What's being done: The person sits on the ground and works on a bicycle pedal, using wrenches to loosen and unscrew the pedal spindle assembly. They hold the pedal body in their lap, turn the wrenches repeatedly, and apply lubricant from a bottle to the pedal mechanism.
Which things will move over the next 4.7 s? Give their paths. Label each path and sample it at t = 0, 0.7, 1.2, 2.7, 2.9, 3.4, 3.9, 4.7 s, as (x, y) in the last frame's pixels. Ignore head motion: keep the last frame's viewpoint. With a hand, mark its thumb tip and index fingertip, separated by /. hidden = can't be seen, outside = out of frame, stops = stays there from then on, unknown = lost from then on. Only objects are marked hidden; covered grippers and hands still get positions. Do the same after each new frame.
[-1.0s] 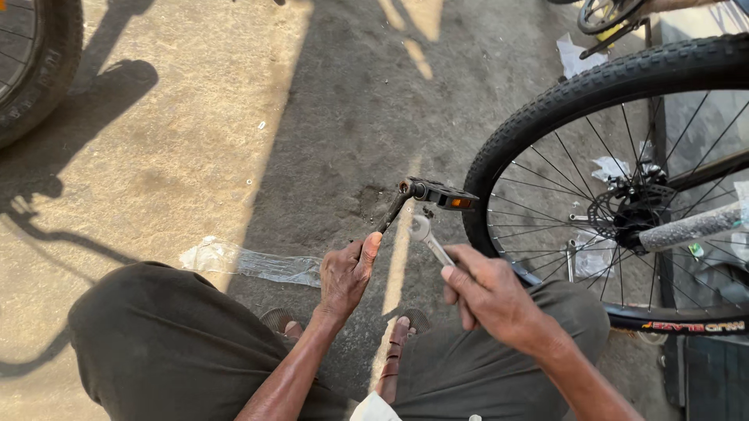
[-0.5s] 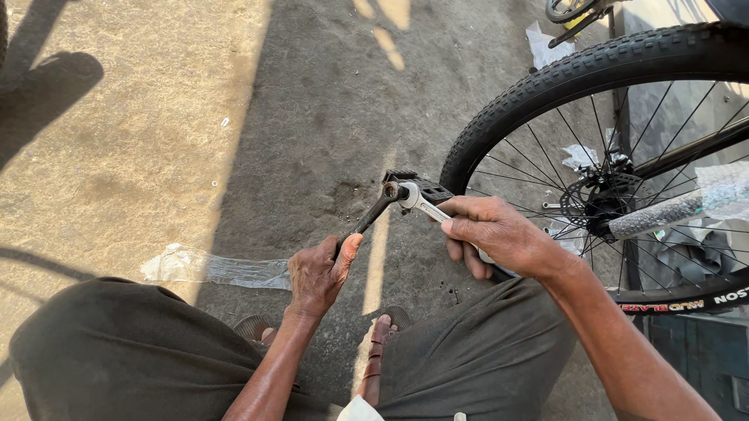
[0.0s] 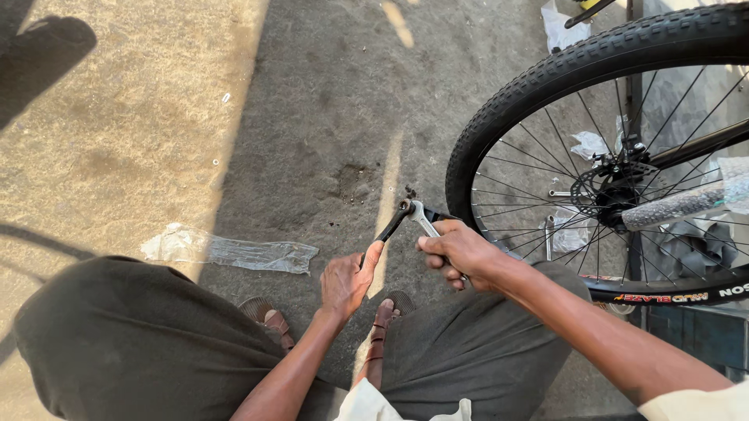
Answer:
black pedal with crank arm: (419, 210) (392, 239) (369, 224) (339, 206) (340, 204) hidden hidden hidden
silver open-end wrench: (434, 236) (384, 253) (354, 238) (328, 220) (328, 219) hidden hidden hidden
left hand: (377, 247)/(358, 276) (345, 238)/(348, 261) (325, 223)/(336, 254) (328, 258)/(309, 225) (338, 261)/(324, 230) (336, 181)/(328, 193) (337, 152)/(338, 183) (322, 106)/(335, 133)
right hand: (422, 239)/(423, 252) (371, 260)/(368, 264) (343, 243)/(342, 251) (313, 213)/(315, 216) (318, 215)/(318, 218) (321, 166)/(319, 173) (335, 154)/(325, 164) (325, 126)/(323, 136)

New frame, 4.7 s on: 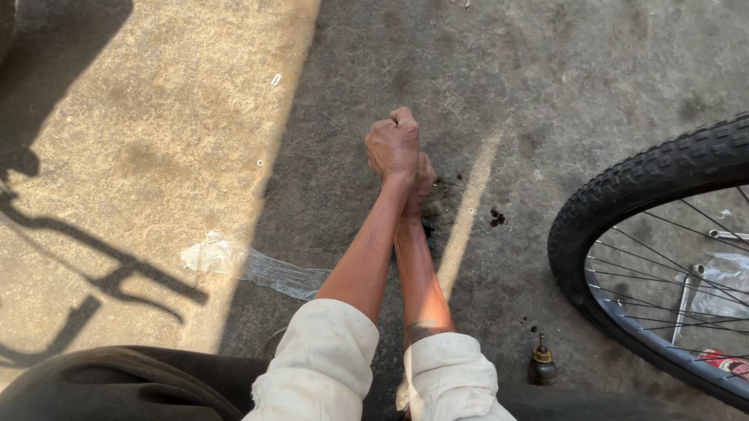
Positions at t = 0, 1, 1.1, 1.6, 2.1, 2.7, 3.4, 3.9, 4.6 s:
black pedal with crank arm: hidden (417, 255) (417, 250) (412, 268) (417, 274) (411, 258) (411, 271) (405, 235) (400, 221)
silver open-end wrench: hidden hidden hidden hidden hidden (387, 275) (385, 292) (419, 263) (409, 235)
left hand: (396, 95)/(410, 131) (336, 132)/(360, 153) (344, 115)/(365, 145) (381, 194)/(388, 214) (398, 172)/(411, 203) (408, 115)/(398, 143) (405, 148)/(399, 192) (379, 228)/(379, 267) (405, 266)/(396, 283)
right hand: (396, 127)/(391, 139) (362, 237)/(369, 258) (368, 239)/(372, 255) (369, 280)/(385, 297) (361, 284)/(376, 282) (366, 269)/(380, 270) (374, 297)/(383, 285) (409, 266)/(408, 271) (408, 234)/(407, 241)

